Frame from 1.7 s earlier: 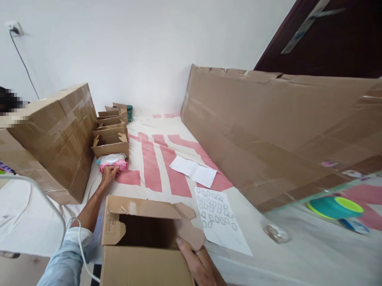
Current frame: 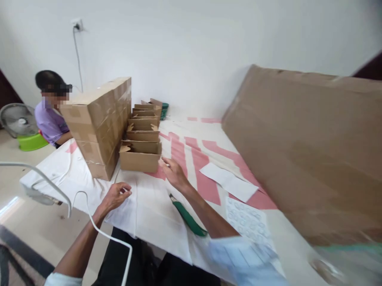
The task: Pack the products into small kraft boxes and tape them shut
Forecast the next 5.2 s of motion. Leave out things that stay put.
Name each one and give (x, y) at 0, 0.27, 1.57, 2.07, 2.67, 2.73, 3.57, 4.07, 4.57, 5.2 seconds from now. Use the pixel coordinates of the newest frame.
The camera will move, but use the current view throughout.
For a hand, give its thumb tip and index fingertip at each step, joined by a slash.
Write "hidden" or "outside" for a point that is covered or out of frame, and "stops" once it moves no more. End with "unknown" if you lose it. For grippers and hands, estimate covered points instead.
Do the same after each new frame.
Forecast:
empty open kraft box: (140, 156) (140, 156) (140, 147) (141, 152) stops
taped kraft box: hidden hidden (88, 180) (88, 180) (88, 180) (88, 180) (88, 180) (88, 180) (88, 180) (80, 181)
green utility knife: (187, 216) (187, 216) (188, 208) (187, 206) (197, 207) (197, 207) (197, 207) (195, 218) (191, 219) (192, 219)
left hand: (130, 193)/(132, 192) (138, 190)/(138, 188) (139, 159)/(138, 164) (144, 177)/(143, 167) (138, 185)/(138, 177) (139, 185)/(138, 177) (138, 188)/(137, 179) (136, 206)/(136, 194) (123, 207)/(127, 202) (69, 175)/(55, 171)
right hand: (158, 160)/(157, 162) (177, 204)/(179, 199) (191, 216)/(190, 210) (190, 215)/(189, 210) (217, 224)/(217, 215) (227, 230)/(228, 221) (247, 244)/(241, 238) (204, 231)/(204, 226) (195, 228)/(195, 222) (196, 229)/(194, 222)

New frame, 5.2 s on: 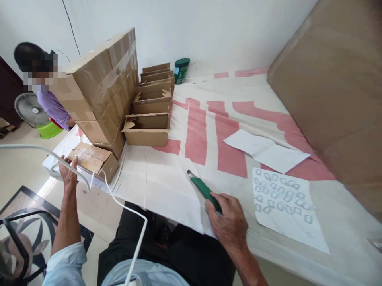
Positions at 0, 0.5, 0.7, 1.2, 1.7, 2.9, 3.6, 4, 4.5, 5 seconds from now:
taped kraft box: (93, 161) (117, 166) (143, 173) (160, 175) (180, 176) (171, 177) (170, 176) (169, 175) (166, 178) (165, 178)
green utility knife: (204, 191) (204, 189) (204, 189) (207, 208) stops
small white sticker: hidden hidden hidden hidden (151, 167) (163, 170) (164, 170) (161, 166) (156, 165) (152, 164)
left hand: (77, 157)/(65, 155) (99, 165)/(94, 160) (119, 179)/(116, 166) (135, 188)/(134, 160) (156, 198)/(147, 159) (164, 198)/(157, 158) (165, 200)/(158, 165) (160, 183)/(155, 166) (153, 165)/(155, 166) (147, 160)/(148, 168)
right hand: (209, 200)/(207, 194) (209, 199)/(208, 193) (210, 198)/(208, 192) (194, 187)/(191, 175) (222, 189)/(212, 185) (165, 163)/(165, 168) (169, 163)/(166, 169) (166, 159)/(164, 167) (160, 159)/(161, 166) (156, 159)/(154, 167)

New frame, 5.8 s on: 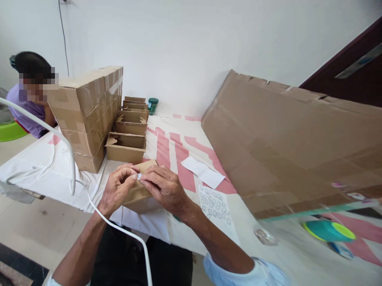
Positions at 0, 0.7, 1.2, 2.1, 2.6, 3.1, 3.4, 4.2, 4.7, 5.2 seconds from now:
left hand: (137, 175)/(136, 183) (135, 175)/(136, 183) (141, 179)/(138, 186) (141, 180)/(139, 187) (141, 180)/(138, 188) (140, 181)/(137, 188) (139, 179)/(137, 186) (141, 181)/(141, 185) (142, 183)/(142, 188) (142, 182)/(140, 191)
right hand: (143, 177)/(140, 183) (143, 178)/(139, 184) (142, 180)/(139, 186) (144, 180)/(141, 186) (144, 180)/(142, 186) (151, 173)/(152, 180) (152, 171)/(153, 180) (144, 177)/(143, 183) (140, 181)/(138, 181) (136, 183)/(137, 187)

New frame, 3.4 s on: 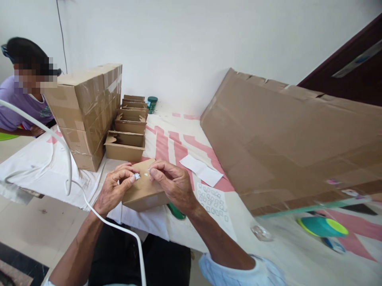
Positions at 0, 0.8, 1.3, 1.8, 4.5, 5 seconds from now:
small white sticker: (137, 176) (140, 176) (139, 179) hidden (260, 218) hidden
right hand: (150, 169)/(152, 179) (143, 176)/(142, 181) (139, 179)/(137, 180) (134, 181)/(135, 186) (265, 219)/(257, 215) (272, 225)/(267, 217)

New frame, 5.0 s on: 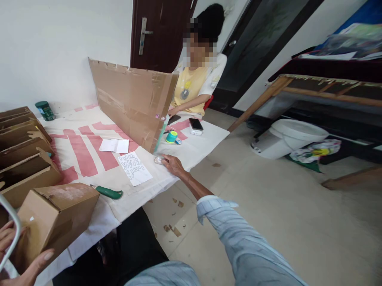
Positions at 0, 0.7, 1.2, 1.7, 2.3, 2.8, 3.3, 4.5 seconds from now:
taped kraft box: hidden (49, 242) (50, 246) (71, 233) (70, 238) (74, 239) stops
green utility knife: (108, 191) (108, 191) (107, 200) (119, 198) (81, 218) (76, 222) (64, 232) (47, 246)
right hand: (163, 161)/(160, 158) (163, 162)/(163, 164) (108, 206)/(106, 203) (116, 204)/(117, 201) (80, 219)/(82, 221) (75, 223)/(77, 227) (65, 229)/(69, 231) (53, 239)/(60, 237)

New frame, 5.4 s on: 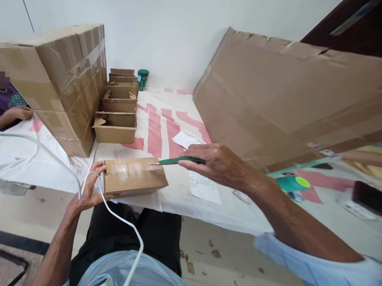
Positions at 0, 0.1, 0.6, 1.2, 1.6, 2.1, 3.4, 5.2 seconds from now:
taped kraft box: (134, 176) (137, 177) (137, 178) (126, 167) (122, 166) (126, 167) (130, 173) (132, 168)
green utility knife: (178, 160) (171, 163) (145, 168) (172, 181) stops
red snack packet: hidden hidden hidden hidden hidden (128, 171) (127, 174) (124, 129)
left hand: (115, 195)/(110, 167) (116, 195)/(112, 165) (115, 198)/(111, 163) (109, 185)/(102, 158) (100, 178)/(99, 153) (94, 178)/(101, 154) (109, 190)/(102, 155) (118, 125)/(109, 130)
right hand: (178, 162)/(179, 168) (173, 163)/(171, 168) (147, 169)/(146, 173) (165, 166)/(163, 165) (137, 168)/(136, 153) (150, 180)/(144, 183) (139, 175)/(138, 173) (138, 127)/(143, 135)

